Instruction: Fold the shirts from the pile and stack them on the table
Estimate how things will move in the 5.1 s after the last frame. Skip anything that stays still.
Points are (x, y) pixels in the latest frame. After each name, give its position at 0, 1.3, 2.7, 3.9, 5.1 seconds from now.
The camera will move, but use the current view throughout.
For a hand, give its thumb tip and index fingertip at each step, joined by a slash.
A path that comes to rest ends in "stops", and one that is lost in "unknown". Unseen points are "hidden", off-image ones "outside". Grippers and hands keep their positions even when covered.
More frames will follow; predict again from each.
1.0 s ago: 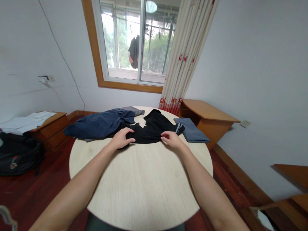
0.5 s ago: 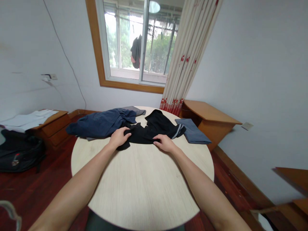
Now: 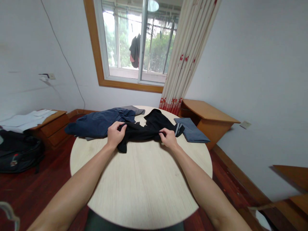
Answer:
black polo shirt with striped sleeve: (149, 131) (149, 138) (149, 138) (146, 170) (147, 169)
left hand: (126, 125)/(126, 126) (126, 141)/(131, 134) (130, 141)/(131, 134) (135, 140)/(135, 135) (127, 132)/(127, 133)
right hand: (160, 133)/(158, 134) (158, 138)/(154, 138) (152, 155)/(150, 149) (168, 134)/(168, 134) (170, 135)/(172, 132)

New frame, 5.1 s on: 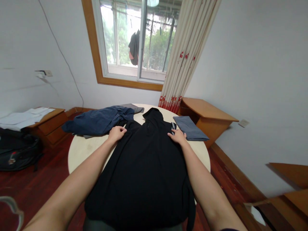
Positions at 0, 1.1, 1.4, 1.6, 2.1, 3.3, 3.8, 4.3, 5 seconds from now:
black polo shirt with striped sleeve: (145, 167) (147, 168) (146, 168) (146, 167) (145, 167) (146, 169) (146, 173) (146, 176) (144, 172)
left hand: (126, 130)/(126, 131) (129, 134)/(125, 133) (131, 135)/(132, 130) (123, 122)/(124, 120) (116, 120)/(116, 117) (137, 163)/(138, 160) (142, 139)/(142, 138) (142, 142)/(140, 141) (136, 136)/(133, 138)
right hand: (168, 133)/(171, 131) (182, 131)/(189, 131) (181, 133)/(184, 131) (180, 133)/(185, 131) (178, 131)/(181, 129) (164, 150)/(163, 148) (159, 129)/(159, 129) (161, 132)/(160, 131) (160, 133)/(161, 130)

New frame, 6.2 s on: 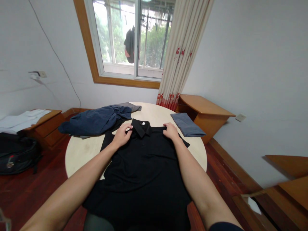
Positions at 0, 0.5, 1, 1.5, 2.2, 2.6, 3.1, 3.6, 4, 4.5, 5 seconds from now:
black polo shirt with striped sleeve: (143, 170) (143, 169) (142, 170) (143, 170) (143, 171) (144, 168) (145, 156) (142, 157) (143, 158) stops
left hand: (131, 130)/(132, 129) (131, 136)/(132, 137) (129, 132)/(133, 124) (135, 131)/(133, 127) (133, 129)/(132, 130) (131, 131)/(130, 132) (118, 115)/(117, 117) (118, 114)/(115, 112) (112, 127)/(105, 127) (110, 119)/(106, 120) (133, 128)/(131, 126)
right hand: (165, 131)/(163, 125) (155, 133)/(155, 120) (154, 132)/(151, 127) (152, 131)/(151, 128) (152, 129)/(153, 131) (159, 124)/(157, 124) (165, 115)/(163, 114) (160, 116)/(160, 114) (173, 129)/(174, 127) (172, 127)/(175, 128) (165, 126)/(168, 123)

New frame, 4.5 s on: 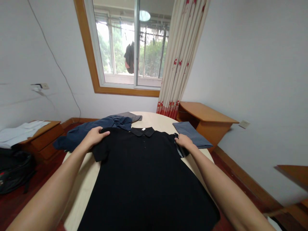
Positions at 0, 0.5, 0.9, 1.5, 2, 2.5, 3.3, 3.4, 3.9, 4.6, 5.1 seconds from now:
black polo shirt with striped sleeve: (146, 176) (146, 177) (147, 171) (148, 160) (146, 161) (147, 159) (146, 156) (146, 158) (147, 169) stops
left hand: (109, 132)/(105, 134) (134, 141)/(132, 139) (141, 138)/(137, 134) (143, 130)/(139, 127) (137, 131)/(134, 126) (137, 128)/(134, 125) (147, 132)/(145, 130) (147, 136)/(145, 133) (132, 149)/(131, 141) (136, 170)/(137, 157) (127, 141)/(128, 140)
right hand: (176, 138)/(178, 139) (168, 138)/(170, 134) (154, 137)/(158, 133) (155, 128)/(159, 126) (156, 130)/(160, 127) (158, 128)/(162, 126) (149, 130)/(151, 127) (147, 133)/(150, 130) (162, 145)/(164, 139) (163, 157)/(162, 152) (159, 144)/(159, 145)

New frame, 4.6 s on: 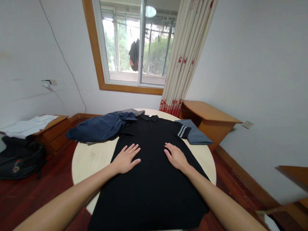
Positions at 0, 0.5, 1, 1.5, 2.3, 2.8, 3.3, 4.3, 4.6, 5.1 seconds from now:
left hand: (140, 160)/(141, 149) (132, 135)/(132, 134) (133, 133)/(134, 131) (136, 137)/(136, 135) (136, 136)/(134, 133) (136, 138)/(135, 133) (133, 132)/(132, 133) (137, 130)/(135, 126) (137, 133)/(135, 130) (134, 141)/(137, 135)
right hand: (165, 150)/(164, 146) (161, 138)/(161, 140) (162, 143)/(161, 143) (165, 146)/(164, 145) (186, 126)/(186, 123) (165, 126)/(163, 125) (161, 132)/(160, 132) (166, 133)/(166, 132) (170, 135)/(170, 134) (153, 130)/(155, 130)

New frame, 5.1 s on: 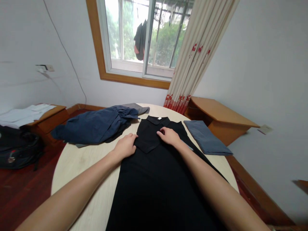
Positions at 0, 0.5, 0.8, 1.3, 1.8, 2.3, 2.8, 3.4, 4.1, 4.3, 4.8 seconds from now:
left hand: (134, 146)/(138, 137) (126, 140)/(129, 134) (125, 142)/(130, 137) (130, 145)/(133, 140) (143, 125)/(144, 120) (135, 121)/(138, 119) (139, 120)/(137, 118) (142, 121)/(140, 118) (143, 147)/(142, 137) unknown
right hand: (158, 132)/(160, 132) (145, 133)/(148, 128) (146, 136)/(145, 128) (148, 131)/(149, 127) (149, 135)/(145, 129) (151, 131)/(149, 130) (152, 131)/(150, 131) (151, 132)/(148, 131) (149, 126)/(149, 123) (148, 126)/(148, 123) (143, 124)/(144, 120)

